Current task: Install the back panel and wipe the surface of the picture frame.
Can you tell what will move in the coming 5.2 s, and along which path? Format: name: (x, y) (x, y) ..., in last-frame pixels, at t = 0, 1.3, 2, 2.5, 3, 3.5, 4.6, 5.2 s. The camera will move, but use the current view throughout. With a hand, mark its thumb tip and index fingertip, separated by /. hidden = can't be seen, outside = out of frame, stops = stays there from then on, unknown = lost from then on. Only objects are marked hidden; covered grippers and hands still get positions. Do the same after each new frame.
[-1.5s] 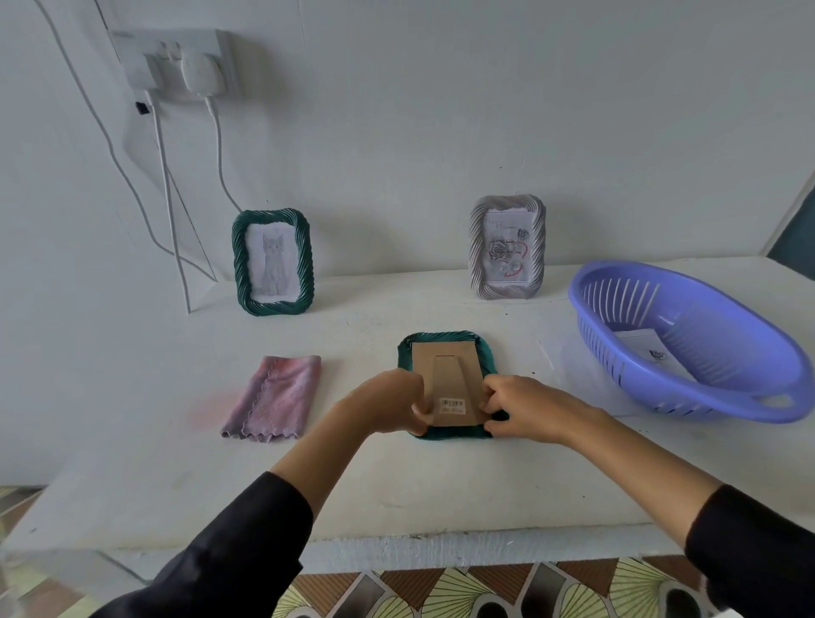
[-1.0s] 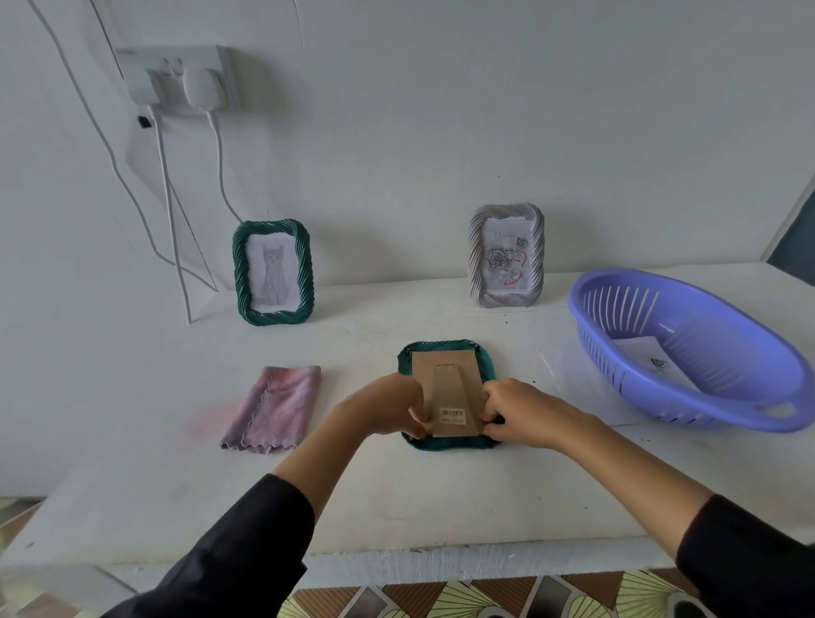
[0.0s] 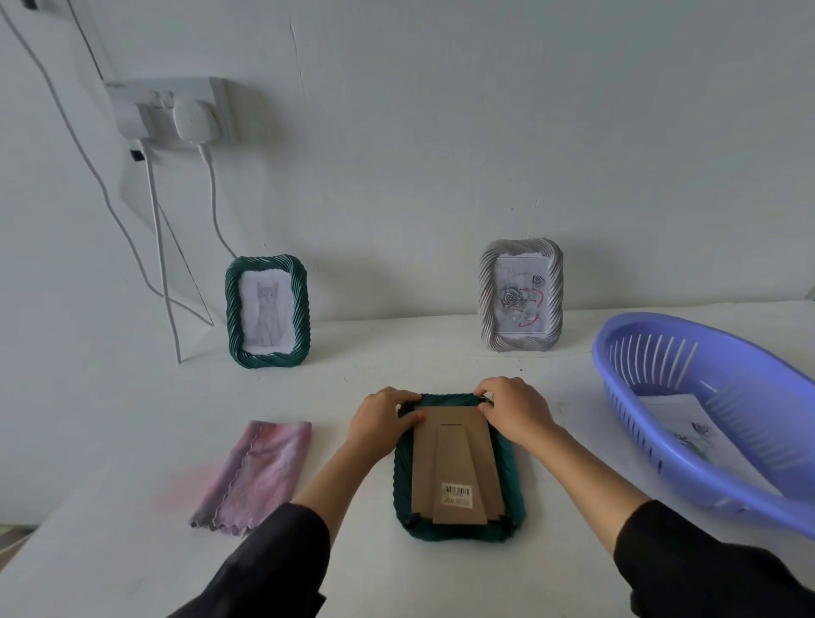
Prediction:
green picture frame with flower drawing: (457, 466) (458, 466) (457, 467) (480, 456) (423, 466) (435, 480) (435, 485) (432, 474)
pink cloth: (253, 475) (253, 475) (253, 475) (253, 475) (253, 475) (253, 475) (459, 405) (434, 484)
left hand: (420, 408)/(417, 391) (424, 412)/(421, 404) (391, 430)/(403, 414) (422, 384)/(426, 381) (391, 427)/(375, 401) (388, 431)/(377, 413) (401, 365)/(410, 361) (387, 429)/(386, 405)
right hand: (485, 399)/(476, 388) (495, 402)/(480, 402) (503, 454)/(495, 433) (494, 392)/(501, 408) (466, 426)/(469, 400) (479, 444)/(483, 411) (457, 395)/(451, 387) (462, 493)/(412, 484)

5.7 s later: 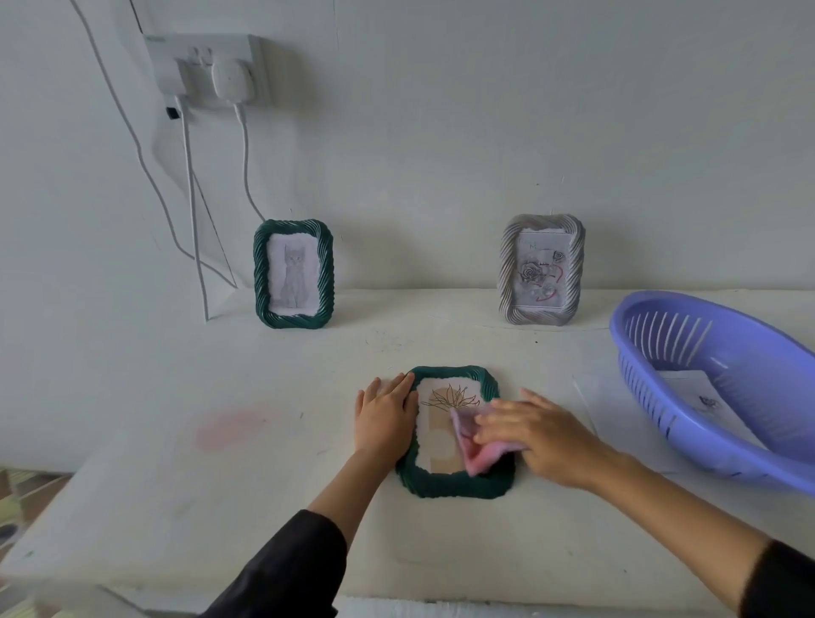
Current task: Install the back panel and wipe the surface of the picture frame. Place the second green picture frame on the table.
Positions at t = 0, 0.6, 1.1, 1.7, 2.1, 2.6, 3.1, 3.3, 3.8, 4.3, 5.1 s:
green picture frame with flower drawing: (455, 431) (454, 431) (453, 435) (458, 441) (456, 430) (454, 430) (455, 425) (457, 390) (427, 277) (416, 269) (416, 274)
pink cloth: (479, 440) (473, 396) (445, 409) (486, 366) (359, 370) (293, 416) (301, 411) stops
left hand: (411, 388)/(409, 368) (410, 389)/(409, 368) (409, 389)/(409, 368) (509, 343)/(455, 322) (389, 374)/(358, 332) (333, 380)/(305, 361) (420, 411)/(412, 406) (415, 390)/(409, 366) (392, 293)/(390, 270) (386, 281)/(383, 262) (386, 318)/(378, 288)
right hand: (516, 426)/(467, 425) (490, 400)/(448, 404) (462, 417)/(420, 415) (499, 338)/(461, 350) (501, 394)/(501, 380) (497, 405)/(505, 398) (482, 413)/(490, 417) (480, 386)/(483, 375) (446, 282)/(446, 271) (432, 270)/(433, 265) (436, 314)/(446, 296)

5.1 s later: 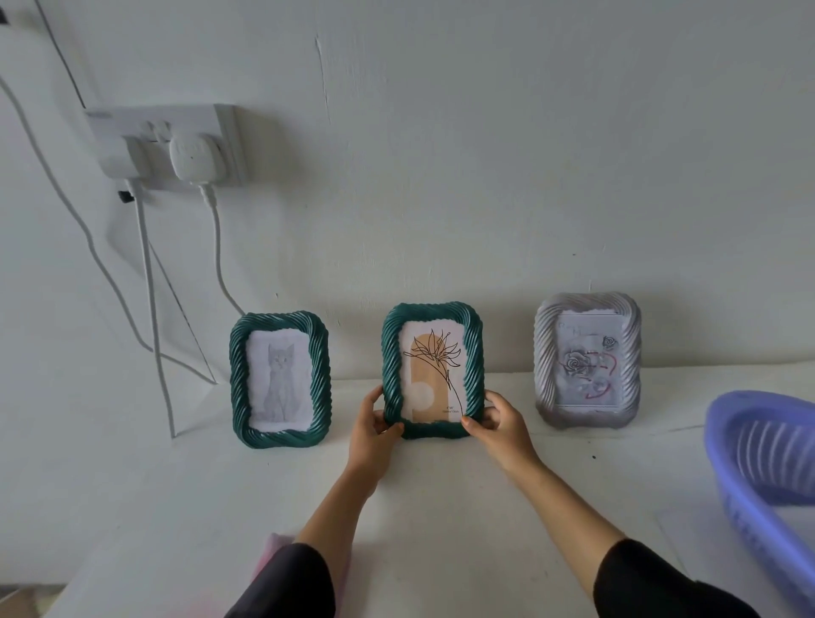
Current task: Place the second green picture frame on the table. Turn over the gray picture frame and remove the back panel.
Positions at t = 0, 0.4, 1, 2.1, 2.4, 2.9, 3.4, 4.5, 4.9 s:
gray picture frame: (587, 359) (587, 359) (587, 359) (586, 359) (582, 361) (560, 383) (567, 494) (524, 613) (522, 610)
drawing paper with rose sketch: (587, 359) (587, 359) (587, 359) (585, 359) (581, 361) (559, 382) hidden hidden hidden
left hand: (398, 428)/(387, 387) (397, 430)/(387, 389) (398, 430)/(385, 390) (558, 394)/(544, 338) (542, 385)/(548, 329) (514, 407)/(523, 345) (500, 497)/(495, 453) (451, 561)/(447, 516) (442, 536)/(439, 513)
right hand: (461, 421)/(471, 393) (461, 424)/(470, 393) (460, 422)/(472, 390) (636, 381)/(665, 348) (627, 391)/(645, 348) (619, 418)/(624, 370) (643, 515)/(626, 464) outside (570, 567)/(555, 561)

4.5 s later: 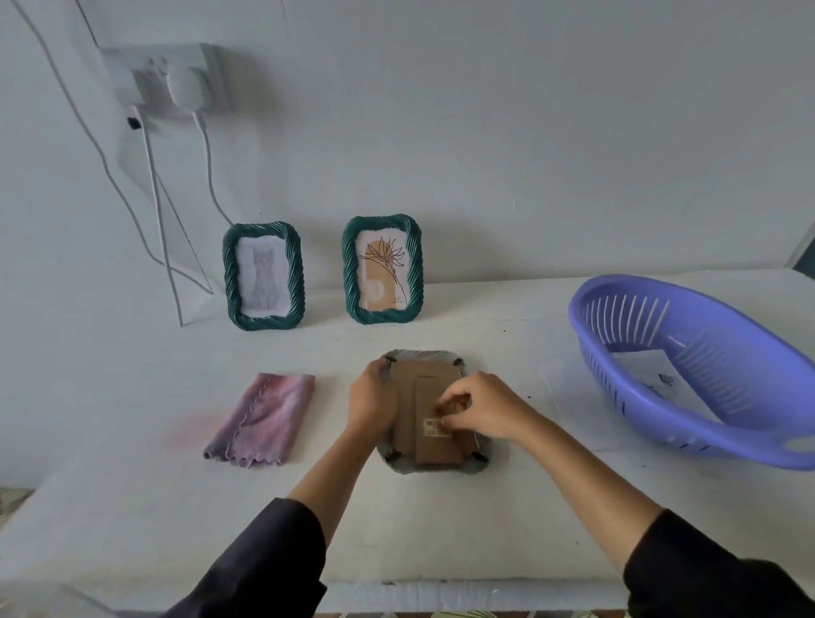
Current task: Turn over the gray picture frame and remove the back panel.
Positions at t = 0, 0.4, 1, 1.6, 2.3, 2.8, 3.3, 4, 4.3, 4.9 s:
left hand: (382, 378)/(384, 358) (379, 369)/(380, 361) (394, 364)/(394, 364) (397, 358)/(388, 350) (410, 472)/(404, 438) (405, 481)/(409, 454) (390, 402)/(396, 396) (393, 396)/(396, 394) (406, 384)/(409, 380) (402, 388)/(411, 361)
right hand: (435, 422)/(430, 405) (461, 377)/(453, 377) (460, 358)/(461, 362) (461, 360)/(460, 357) (471, 471)/(468, 442) (474, 486)/(474, 467) (478, 423)/(473, 406) (467, 409)/(468, 386) (469, 406)/(470, 386) (478, 403)/(471, 385)

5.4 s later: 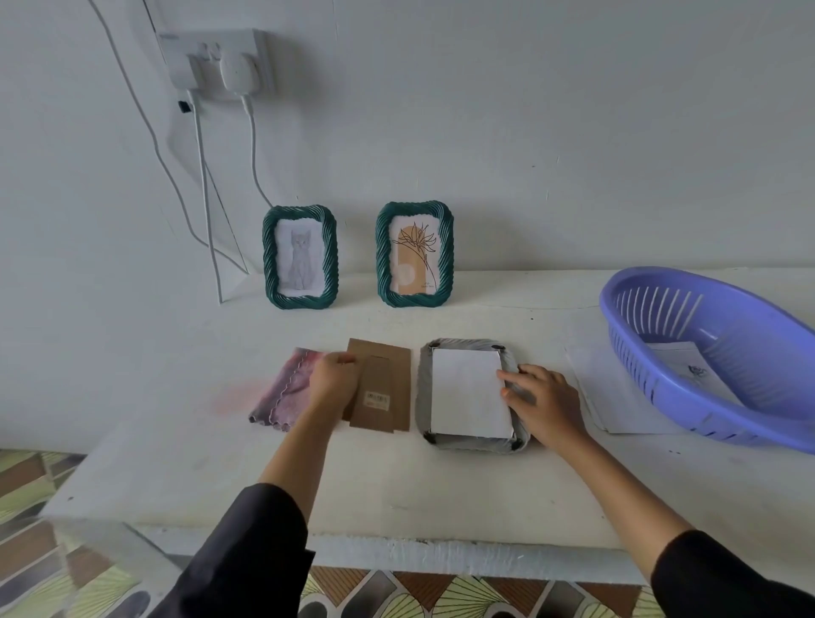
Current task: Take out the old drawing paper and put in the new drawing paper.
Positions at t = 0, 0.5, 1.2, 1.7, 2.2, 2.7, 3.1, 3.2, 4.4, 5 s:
drawing paper with rose sketch: (469, 392) (469, 392) (462, 384) (567, 369) (619, 388) (619, 403) stops
white drawing paper with dark sketch: (690, 371) (690, 371) (690, 371) (690, 371) (690, 371) (690, 371) (682, 373) (683, 371) (477, 359) (469, 384)
purple plastic basket: (716, 357) (716, 357) (716, 357) (740, 353) (759, 347) (746, 358) (737, 359) (738, 359) (719, 358) (719, 358)
left hand: (344, 369)/(357, 355) (402, 357)/(400, 355) (433, 370)/(429, 365) (531, 363)/(541, 365) (593, 374)/(587, 365) (602, 360)/(577, 363) (655, 338)/(634, 313) (655, 338)/(634, 313) (450, 354)/(456, 352) (441, 363)/(425, 343)
right hand: (503, 390)/(496, 373) (504, 390)/(497, 373) (512, 374)/(512, 349) (648, 364)/(682, 352) (656, 351)/(710, 336) (634, 358)/(659, 376) (689, 411)/(715, 397) (702, 409)/(724, 391) (509, 363)/(516, 340) (502, 383)/(500, 373)

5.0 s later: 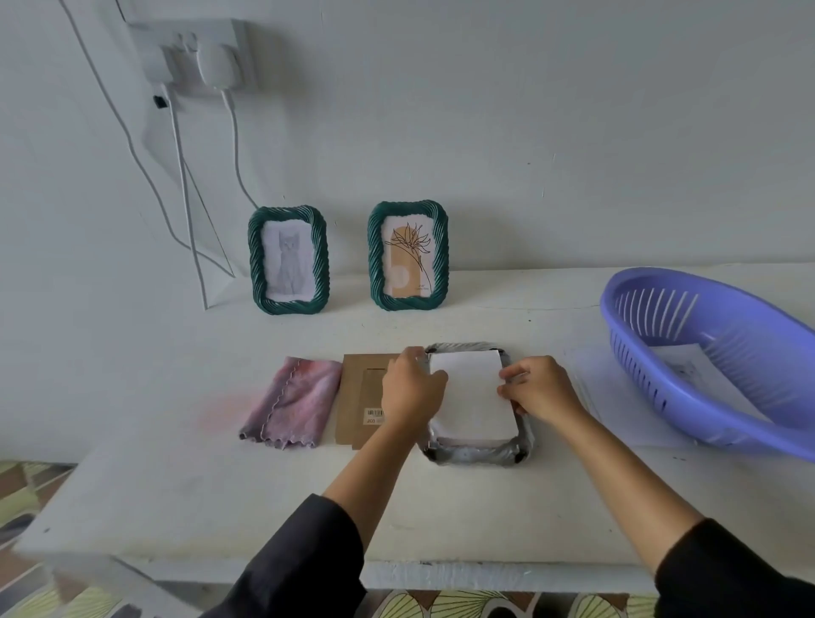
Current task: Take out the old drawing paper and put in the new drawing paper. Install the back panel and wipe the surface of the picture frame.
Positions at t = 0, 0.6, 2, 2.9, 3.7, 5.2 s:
brown cardboard back panel: (367, 399) (367, 399) (377, 400) (372, 353) (470, 383) (472, 392)
white drawing paper with dark sketch: (471, 396) (474, 404) (483, 414) (497, 440) stops
left hand: (439, 371)/(422, 350) (446, 406)/(434, 374) (371, 389)/(346, 363) (373, 349)/(343, 305) (476, 389)/(459, 380) (474, 393)/(443, 378)

